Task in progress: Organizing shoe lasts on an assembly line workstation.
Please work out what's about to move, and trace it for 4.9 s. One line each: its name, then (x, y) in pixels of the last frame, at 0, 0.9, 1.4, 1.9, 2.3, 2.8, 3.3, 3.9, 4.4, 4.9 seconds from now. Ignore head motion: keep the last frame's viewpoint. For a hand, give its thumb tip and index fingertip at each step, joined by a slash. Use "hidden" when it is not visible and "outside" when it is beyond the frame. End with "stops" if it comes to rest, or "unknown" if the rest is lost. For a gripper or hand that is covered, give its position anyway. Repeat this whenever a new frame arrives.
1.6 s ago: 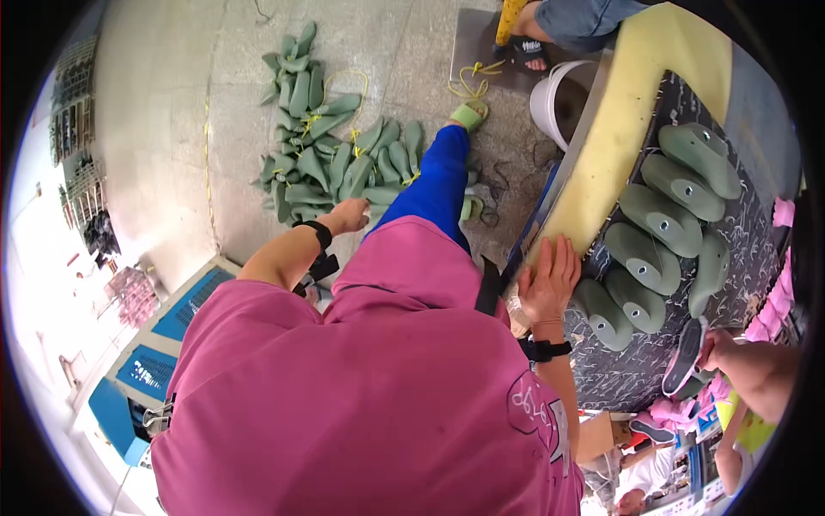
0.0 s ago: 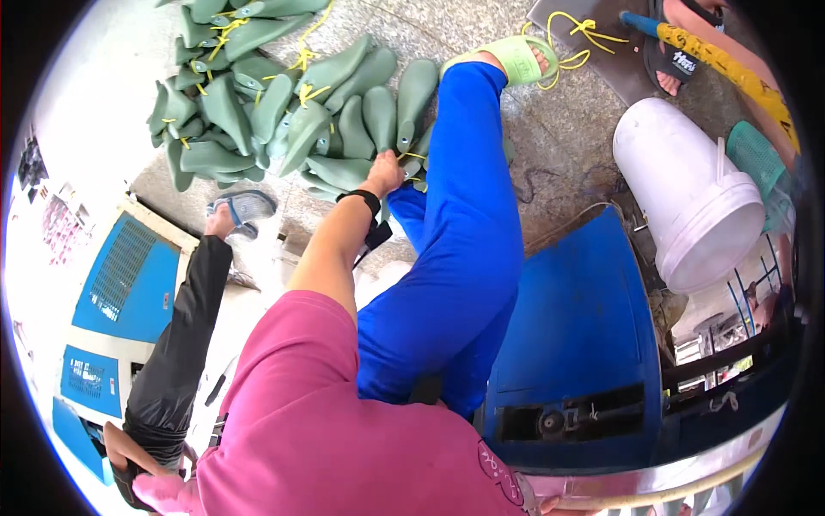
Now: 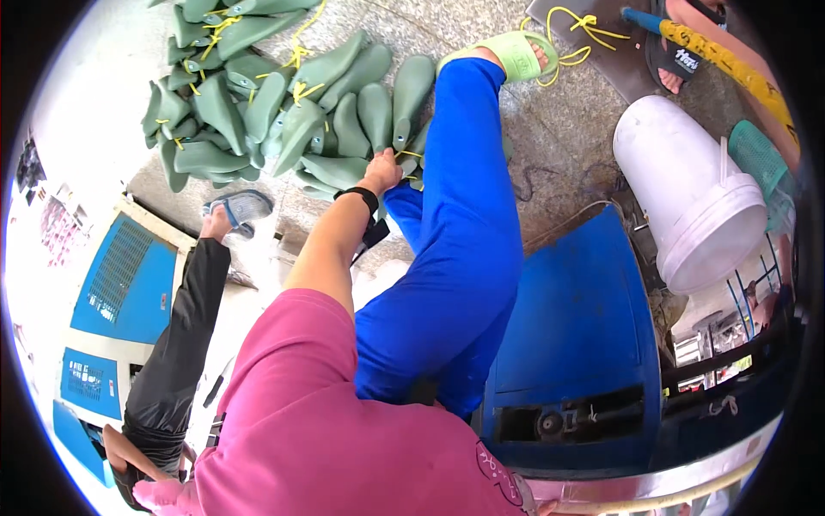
bundle of green shoe lasts: (371, 142) (344, 172) (266, 149) hidden hidden outside outside (569, 480) stops
yellow cord: (409, 154) (353, 182) (345, 323) outside hidden outside outside (537, 508) stops
left hand: (396, 169)/(388, 156) (346, 222)/(341, 224) (275, 240)/(261, 230) unknown

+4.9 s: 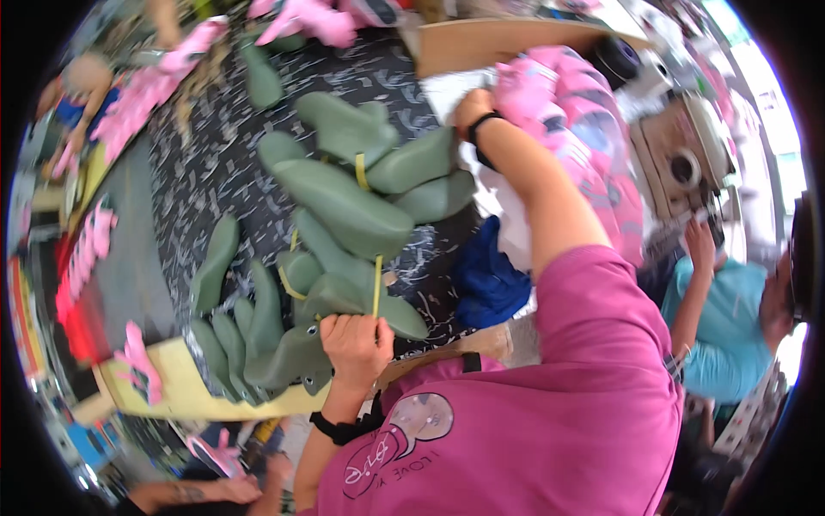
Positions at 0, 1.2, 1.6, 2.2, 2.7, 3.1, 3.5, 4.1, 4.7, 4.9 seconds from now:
bundle of green shoe lasts: (355, 219) (345, 211) (345, 210) (349, 210) (356, 213) (356, 213) (356, 213) (356, 213) (356, 213) (349, 240)
red and yellow scissors: hidden (454, 113) (437, 335) (419, 335) (451, 283) (447, 289) (435, 304) (438, 310) stops
yellow cord: (378, 284) (370, 254) (353, 225) (335, 246) (308, 262) (308, 262) (308, 262) (308, 262) (314, 246) (286, 219)
green shoe last: hidden hidden hidden hidden (288, 356) (265, 299) (236, 248) stops
left hand: (378, 322)/(373, 331) (375, 305)/(369, 316) (341, 291)/(353, 296) (320, 313)/(334, 321) (308, 365)/(291, 350) (284, 315)/(232, 290) (254, 268)/(218, 249) (343, 361)/(341, 343) (344, 356)/(341, 344) (340, 358)/(339, 351)
right hand: (466, 125)/(467, 120) (461, 113)/(453, 118) (441, 322)/(427, 326) (398, 320)/(418, 329) (451, 283)/(460, 264) (439, 281)/(449, 265) (433, 291)/(441, 283) (341, 192)/(343, 175) (348, 184)/(354, 174) (314, 146)/(321, 154)

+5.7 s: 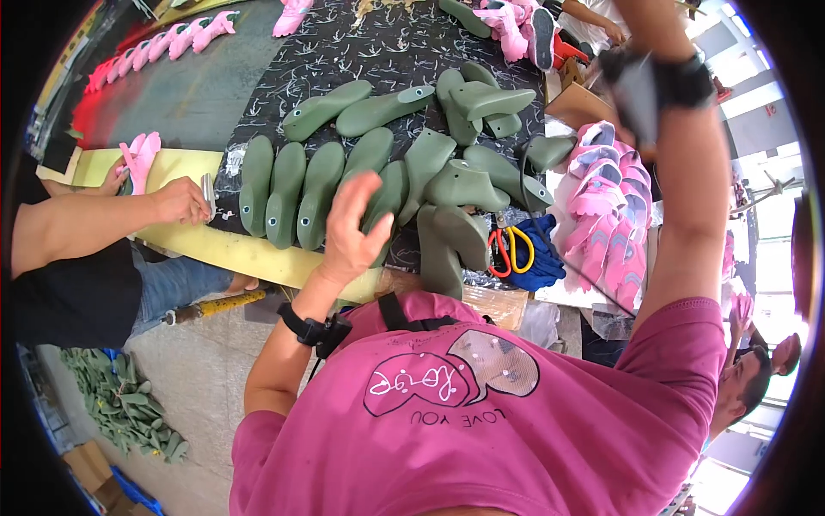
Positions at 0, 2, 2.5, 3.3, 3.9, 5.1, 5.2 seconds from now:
green shoe last: (462, 235) (396, 227) (368, 266) (390, 280) (417, 262) (392, 243) (379, 221)
left hand: (386, 221)/(371, 186) (382, 236)/(403, 221) (337, 264)/(393, 260) (374, 276)/(402, 285) (395, 318)/(388, 260) (365, 301)/(359, 247) (354, 275)/(346, 225)

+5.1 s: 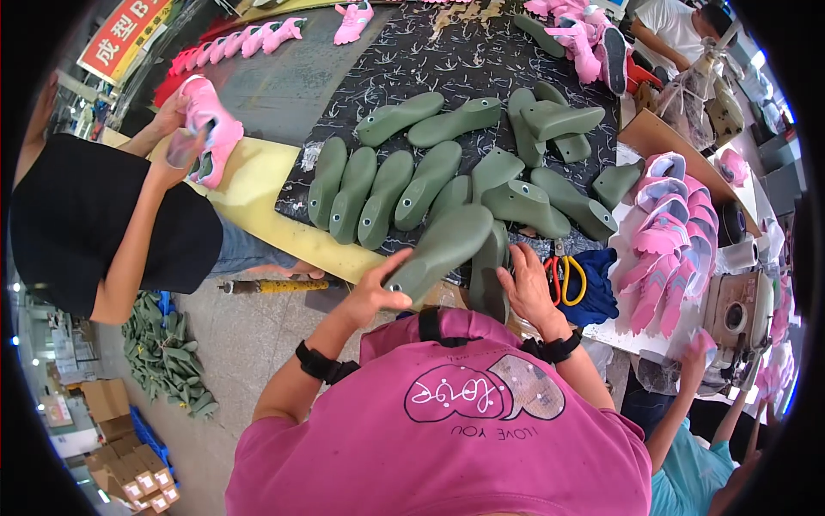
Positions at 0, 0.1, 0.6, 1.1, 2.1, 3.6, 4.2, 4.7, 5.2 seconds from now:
green shoe last: (438, 253) (428, 230) (395, 125) stops
green shoe last: (526, 208) (526, 208) (526, 208) (526, 208) (526, 208) (495, 192) (500, 187) (494, 184) (468, 191)
left hand: (405, 304)/(411, 253) (398, 277)/(401, 230) (372, 166)/(356, 147) (394, 241)/(367, 205) (455, 310)/(473, 263) (476, 267)/(485, 242) (480, 271)/(489, 241) (474, 268)/(476, 225) (423, 200)/(457, 195)
right hand: (501, 272)/(514, 247) (495, 281)/(512, 248) (489, 283)/(507, 241) (482, 276)/(512, 232) (537, 275)/(537, 241) (495, 169)/(509, 155) (499, 161)/(505, 159) (497, 166)/(505, 136) (512, 197)/(519, 163)

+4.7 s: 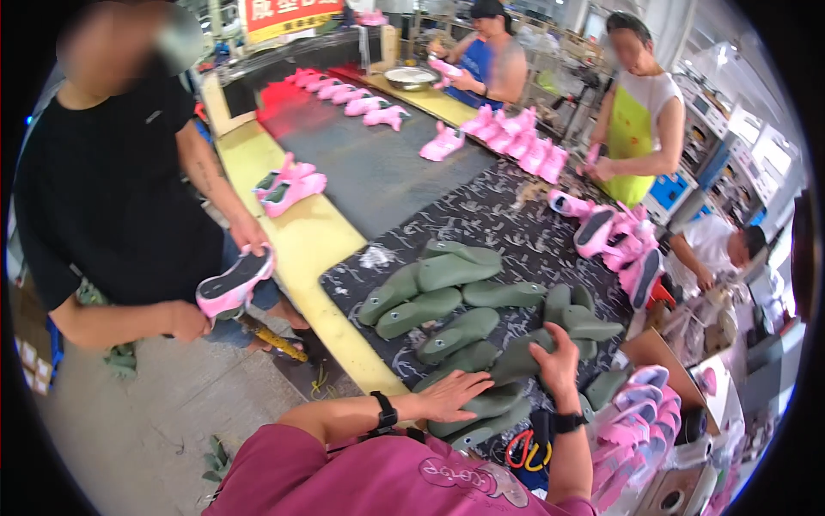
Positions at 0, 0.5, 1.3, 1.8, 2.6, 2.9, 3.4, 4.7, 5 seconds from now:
green shoe last: (503, 294) (503, 294) (503, 294) (503, 294) (503, 294) (503, 294) (503, 294) (506, 297) (526, 313)
green shoe last: (520, 359) (517, 360) (464, 405) (479, 427) (555, 199) stops
left hand: (470, 416)/(490, 384) (473, 351)/(496, 358) (476, 411)/(490, 381) (446, 382)/(453, 361) (458, 382)/(460, 364) (454, 394)/(456, 374) (445, 393)/(457, 367) (464, 413)/(477, 381) (477, 369)/(476, 350)
right hand: (533, 348)/(549, 327) (546, 381)/(562, 360) (504, 386)/(517, 365) (497, 437)/(489, 435) (510, 318)/(502, 317) (516, 405)/(511, 403) (477, 433)/(490, 429) (528, 314)/(532, 303) (532, 326)/(548, 335)

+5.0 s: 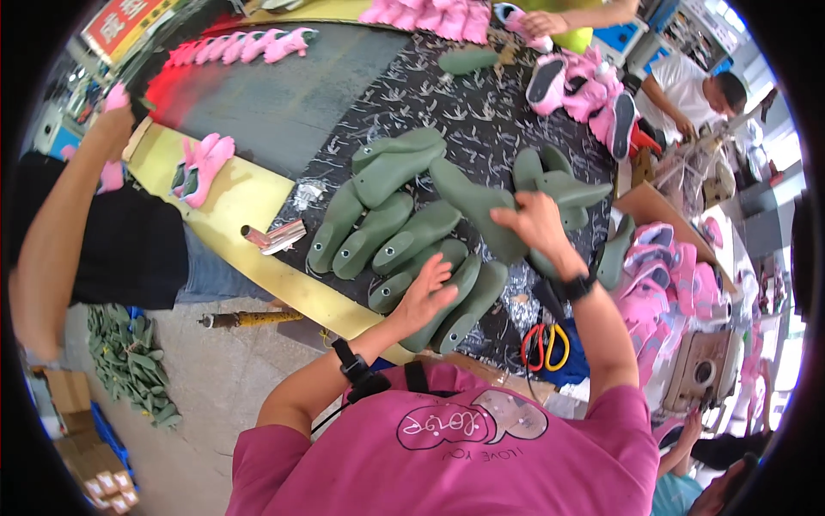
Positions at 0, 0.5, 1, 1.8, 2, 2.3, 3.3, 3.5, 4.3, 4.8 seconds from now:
green shoe last: (481, 206) (448, 330) (450, 366) (471, 65) stops
green shoe last: (572, 191) (572, 191) (572, 191) (572, 191) (572, 191) (569, 196) (516, 145) (497, 102) stops
green shoe last: (570, 214) (570, 214) (570, 214) (570, 214) (570, 214) (570, 214) (570, 214) (570, 214) (554, 191) (480, 189)
green shoe last: (528, 173) (528, 173) (528, 173) (528, 173) (528, 173) (528, 173) (528, 173) (528, 173) (528, 173) (480, 202)
left hand: (450, 287)/(444, 259) (461, 313)/(468, 338) (417, 309)/(426, 314) (449, 327)/(451, 306) (467, 330)/(472, 310) (451, 323)/(462, 305) (449, 321)/(462, 295) (446, 322)/(462, 295) (440, 326)/(459, 303) (442, 325)/(462, 302)
right hand: (496, 215)/(519, 218) (501, 296)/(515, 255) (492, 378)/(483, 366) (542, 150)/(545, 144) (623, 194)/(635, 200) (600, 189)/(598, 192) (539, 176)/(529, 172) (454, 191)/(444, 184) (555, 169)/(562, 161) (478, 179)/(481, 168)

